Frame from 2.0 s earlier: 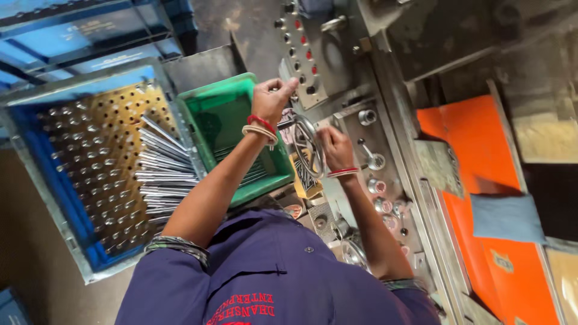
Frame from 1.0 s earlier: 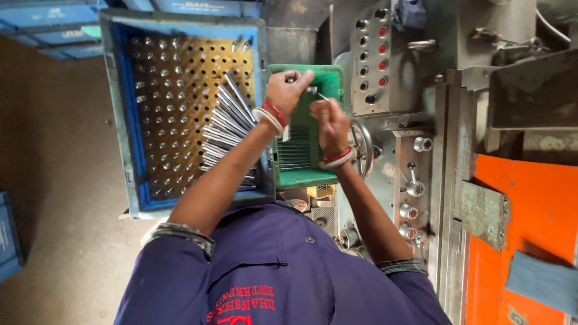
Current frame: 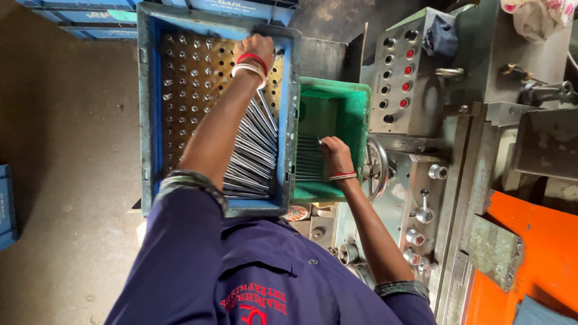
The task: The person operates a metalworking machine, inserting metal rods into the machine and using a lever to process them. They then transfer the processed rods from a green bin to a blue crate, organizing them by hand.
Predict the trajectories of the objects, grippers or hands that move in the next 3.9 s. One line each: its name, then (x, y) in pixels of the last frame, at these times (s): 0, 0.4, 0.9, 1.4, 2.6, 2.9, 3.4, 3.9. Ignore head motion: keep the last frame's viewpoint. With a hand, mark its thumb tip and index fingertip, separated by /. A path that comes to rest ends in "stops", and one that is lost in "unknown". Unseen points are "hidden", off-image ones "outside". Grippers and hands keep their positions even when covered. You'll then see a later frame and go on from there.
steel rod: (266, 51) (291, 105) (302, 126) (314, 125) (267, 105) (203, 137) (242, 139) (247, 118)
small metal clamp collar: (245, 86) (260, 84) (285, 111) (317, 123) (268, 82) (192, 103) (236, 109) (252, 83)
hex key: (322, 107) (312, 102) (322, 136) (333, 162) (359, 182) (359, 211) (358, 245) (364, 268)
left hand: (276, 47)/(271, 46) (282, 89)/(268, 101) (289, 92)/(295, 100) (340, 127)/(328, 124) (271, 55)/(272, 72) (191, 88)/(196, 89) (239, 93)/(243, 92) (256, 73)/(261, 76)
right hand: (321, 142)/(319, 140) (303, 125)/(309, 110) (319, 142)/(327, 147) (333, 168)/(331, 170) (371, 189)/(359, 208) (377, 238)/(367, 256) (377, 251)/(363, 268) (359, 262)/(360, 269)

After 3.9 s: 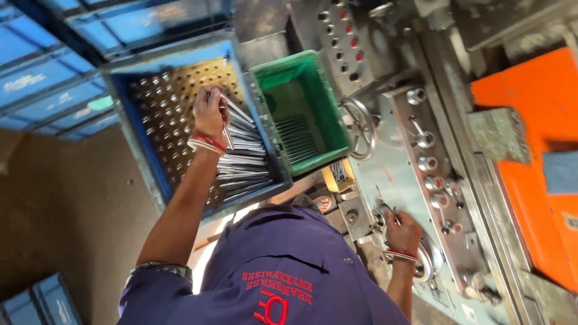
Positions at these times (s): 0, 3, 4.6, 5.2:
steel rod: (226, 129) outside outside outside
left hand: (216, 89)/(221, 90) outside outside outside

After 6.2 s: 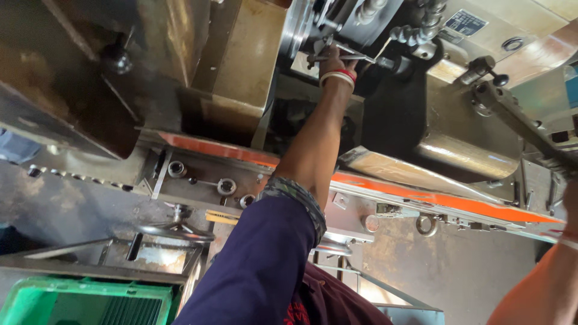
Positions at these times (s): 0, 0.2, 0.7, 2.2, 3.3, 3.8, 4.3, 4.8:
steel rod: (338, 58) (338, 57) (372, 84) hidden (71, 314) outside hidden hidden
small metal clamp collar: (312, 60) (312, 61) hidden outside outside outside outside outside
hex key: hidden hidden hidden (37, 283) hidden hidden (90, 319) outside
left hand: (330, 29)/(328, 28) (329, 29)/(327, 28) (379, 48)/(380, 37) outside/(9, 307) outside outside outside outside
right hand: (565, 175)/(566, 176) (562, 180)/(564, 180) (464, 198)/(478, 190) (37, 276)/(51, 285) (77, 303)/(78, 301) outside (97, 318)/(93, 319) outside

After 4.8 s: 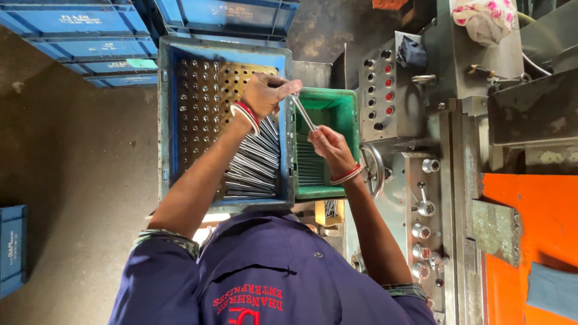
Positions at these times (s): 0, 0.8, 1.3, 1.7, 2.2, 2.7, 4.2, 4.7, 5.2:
steel rod: (303, 114) (330, 132) (304, 180) (322, 172) (311, 161) (350, 161) hidden hidden hidden
small metal clamp collar: (283, 88) (331, 128) (334, 159) (335, 161) (322, 129) (364, 139) hidden hidden hidden
hex key: (329, 157) (338, 177) (348, 180) (340, 185) hidden hidden hidden hidden hidden
left hand: (298, 81)/(293, 94) (347, 128)/(344, 127) (350, 160)/(340, 170) (356, 165)/(344, 175) (322, 115)/(320, 123) (378, 130)/(377, 131) outside outside outside
right hand: (318, 131)/(312, 138) (332, 182)/(338, 186) (351, 192)/(354, 188) (341, 194)/(345, 212) (376, 224)/(371, 237) outside outside unknown

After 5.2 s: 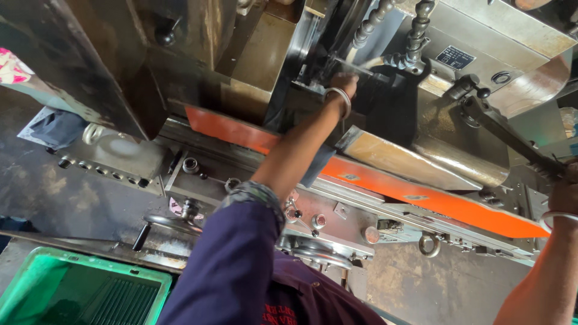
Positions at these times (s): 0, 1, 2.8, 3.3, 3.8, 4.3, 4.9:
steel rod: (359, 70) (356, 68) (342, 88) (338, 74) (340, 71) (363, 103) (220, 189)
steel rod: hidden (354, 97) (354, 99) (353, 71) (358, 67) hidden hidden
small metal clamp collar: hidden (337, 57) (321, 80) (317, 72) (319, 73) (235, 115) (95, 186)
left hand: (367, 64)/(367, 76) (349, 44)/(356, 58) (333, 67)/(342, 70) (333, 50)/(331, 48) (332, 48)/(331, 46) (372, 75)/(377, 57) (97, 176)/(104, 175)

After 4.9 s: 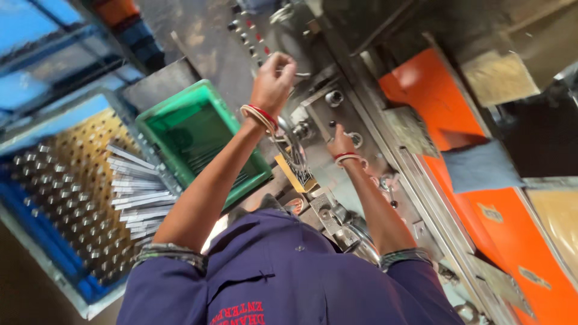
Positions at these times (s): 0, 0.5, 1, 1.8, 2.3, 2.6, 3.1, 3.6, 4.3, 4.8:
steel rod: (370, 143) (224, 127) (182, 157) (203, 138) hidden hidden hidden hidden hidden hidden
small metal clamp collar: (284, 70) (226, 101) (182, 122) (67, 217) (130, 192) (135, 192) hidden hidden hidden hidden
hex key: hidden (243, 106) (211, 121) (187, 134) (173, 141) (132, 167) (81, 243) (86, 245) (93, 242) (99, 242)
bunch of steel rods: hidden hidden hidden (109, 158) (109, 158) (109, 158) (127, 157) (120, 161) (153, 118) (194, 131)
left hand: (294, 63)/(294, 65) (231, 86)/(231, 100) (185, 108)/(192, 121) (73, 195)/(83, 200) (143, 183)/(145, 183) (150, 182)/(151, 176) (98, 241)/(102, 239) (101, 242)/(104, 242) (107, 240)/(109, 242) (114, 239)/(115, 244)
right hand: (315, 135)/(324, 122) (253, 100)/(251, 118) (210, 124)/(213, 129) (195, 134)/(191, 134) (175, 145)/(174, 147) (130, 177)/(127, 175) (138, 175)/(122, 147) (116, 162)/(109, 149) (158, 133)/(168, 128) (184, 137)/(179, 132)

